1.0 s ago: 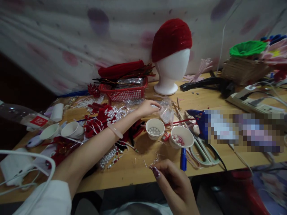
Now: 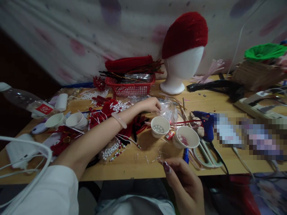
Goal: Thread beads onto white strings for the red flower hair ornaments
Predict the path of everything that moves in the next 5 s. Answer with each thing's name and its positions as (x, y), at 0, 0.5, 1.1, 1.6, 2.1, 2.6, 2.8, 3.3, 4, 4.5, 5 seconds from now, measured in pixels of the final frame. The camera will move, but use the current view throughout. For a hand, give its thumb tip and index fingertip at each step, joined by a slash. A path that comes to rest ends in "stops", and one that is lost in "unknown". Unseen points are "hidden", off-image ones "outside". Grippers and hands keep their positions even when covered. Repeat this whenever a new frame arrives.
white beading string: (161, 162) (140, 152) (129, 150) (132, 157) (133, 164) (131, 161) (131, 159) (132, 160) (128, 162) (126, 164) (121, 171)
small pale bead: hidden hidden (125, 148) (130, 153) (130, 160) (126, 155) (126, 153) (129, 157) (126, 161) (124, 164) hidden
left hand: (163, 111)/(163, 111) (135, 128)/(137, 134) (122, 144)/(125, 142) (129, 150)/(125, 146) (124, 154)/(128, 150) (128, 158)/(128, 151) (128, 156)/(129, 150) (128, 156)/(131, 153) (125, 160)/(124, 157) (123, 165)/(125, 163) (118, 167)/(121, 170)
right hand: (166, 164)/(161, 167) (144, 154)/(138, 160) (129, 155)/(124, 160) (131, 162)/(128, 167) (133, 169)/(127, 170) (133, 166)/(127, 167) (133, 164)/(128, 163) (133, 165)/(128, 164) (130, 168)/(124, 166) (129, 170)/(122, 168) (123, 178)/(119, 172)

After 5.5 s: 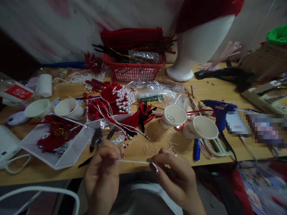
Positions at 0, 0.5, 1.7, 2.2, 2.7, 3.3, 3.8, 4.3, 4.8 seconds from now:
white beading string: (134, 162) (146, 164) (148, 157) (150, 158) (149, 156) (136, 162) (139, 160) stops
small red bead: hidden hidden hidden hidden hidden (133, 162) (137, 159) (139, 158) (138, 156)
left hand: (116, 154)/(118, 163) (141, 162)/(146, 163) unknown
right hand: (152, 165)/(148, 166) (148, 168)/(144, 153) (150, 161)/(149, 165) (153, 162)/(151, 166) (153, 159)/(149, 161) (140, 168)/(134, 172) (142, 165)/(137, 170) (144, 165)/(140, 169) (144, 165)/(140, 170)

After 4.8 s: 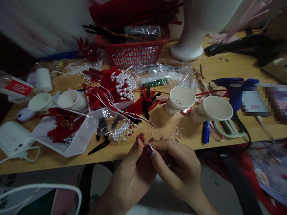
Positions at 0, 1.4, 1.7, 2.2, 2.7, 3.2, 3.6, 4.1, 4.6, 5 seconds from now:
white beading string: (147, 145) (148, 145) (146, 146) (146, 149) (148, 152) (144, 154) (146, 156) (134, 146) (130, 142) (145, 144)
small red bead: (143, 140) (145, 144) (143, 144) (144, 148) (146, 151) (145, 155) hidden hidden hidden hidden
left hand: (146, 140)/(145, 135) (145, 144)/(143, 142) (143, 144)/(140, 141) (144, 148)/(140, 146) (147, 151)/(142, 149) (145, 153)/(141, 159) (144, 151)/(142, 158) (118, 139)/(119, 141) (109, 138)/(107, 137) (144, 148)/(141, 148)
right hand: (150, 149)/(146, 155) (150, 151)/(145, 153) (150, 154)/(142, 151) (151, 154)/(142, 156) (152, 157)/(142, 157) (150, 161)/(139, 161) (149, 159)/(142, 161) (149, 153)/(146, 153) (153, 151)/(151, 153) (154, 147)/(148, 139)

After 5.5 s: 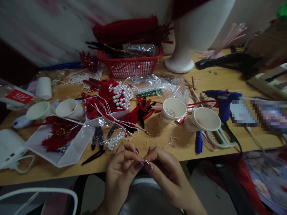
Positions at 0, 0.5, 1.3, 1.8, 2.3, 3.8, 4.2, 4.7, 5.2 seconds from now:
white beading string: (142, 160) (146, 157) (138, 158) (139, 158) (137, 155) (131, 170) (131, 171) (132, 170) (133, 166)
left hand: (141, 160)/(139, 164) (84, 142)/(86, 140) (76, 137)/(78, 139) (75, 133)/(79, 135) unknown
right hand: (145, 164)/(145, 172) (150, 159)/(148, 167) (142, 162)/(141, 169) (141, 162)/(141, 165) (139, 159)/(137, 162) (135, 178)/(130, 183) (135, 178)/(131, 184) (136, 178)/(135, 185) (139, 174)/(132, 171)

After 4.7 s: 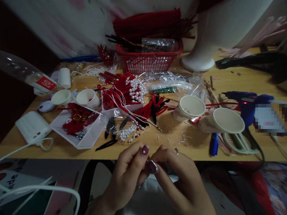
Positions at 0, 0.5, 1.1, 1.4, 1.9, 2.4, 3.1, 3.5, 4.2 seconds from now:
white beading string: (148, 160) (150, 156) (150, 154) (150, 151) (153, 150) (154, 151) (152, 150) (151, 147) (153, 142)
small gold bead: hidden (148, 157) (149, 155) (149, 152) (151, 149) (152, 151) hidden hidden (141, 139)
left hand: (148, 145)/(143, 167) (147, 142)/(145, 163) (146, 142)/(143, 163) (146, 138)/(143, 158) (142, 138)/(144, 155) (145, 145)/(147, 147) (148, 142)/(147, 148) (149, 139)/(148, 147) (139, 130)/(138, 136)
right hand: (152, 168)/(151, 174) (154, 165)/(149, 161) (156, 157)/(150, 158) (155, 155)/(150, 156) (157, 153)/(153, 155) (158, 154)/(154, 155) (154, 154)/(151, 155) (154, 152)/(152, 149) (169, 148)/(167, 148)

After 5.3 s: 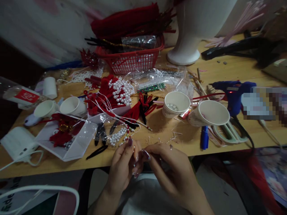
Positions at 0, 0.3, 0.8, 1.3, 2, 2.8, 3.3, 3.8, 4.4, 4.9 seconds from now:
white beading string: (141, 151) (137, 152) (137, 155) (143, 161) (141, 157) (142, 157) (143, 154) (145, 156) (143, 156) (142, 144)
small gold bead: (135, 150) (132, 155) (132, 158) hidden hidden hidden hidden hidden hidden hidden
left hand: (133, 138)/(135, 160) (133, 142)/(131, 167) (135, 144)/(124, 171) (136, 143)/(130, 169) (141, 140)/(132, 162) (142, 142)/(137, 162) (140, 140)/(136, 162) (144, 146)/(137, 169) (138, 143)/(135, 169) (134, 138)/(135, 157)
right hand: (148, 158)/(142, 159) (148, 161)/(138, 156) (150, 162)/(139, 157) (148, 166)/(141, 168) (150, 164)/(141, 167) (147, 159)/(142, 164) (148, 158)/(142, 160) (151, 155)/(141, 160) (148, 156)/(145, 159) (152, 149)/(148, 141)

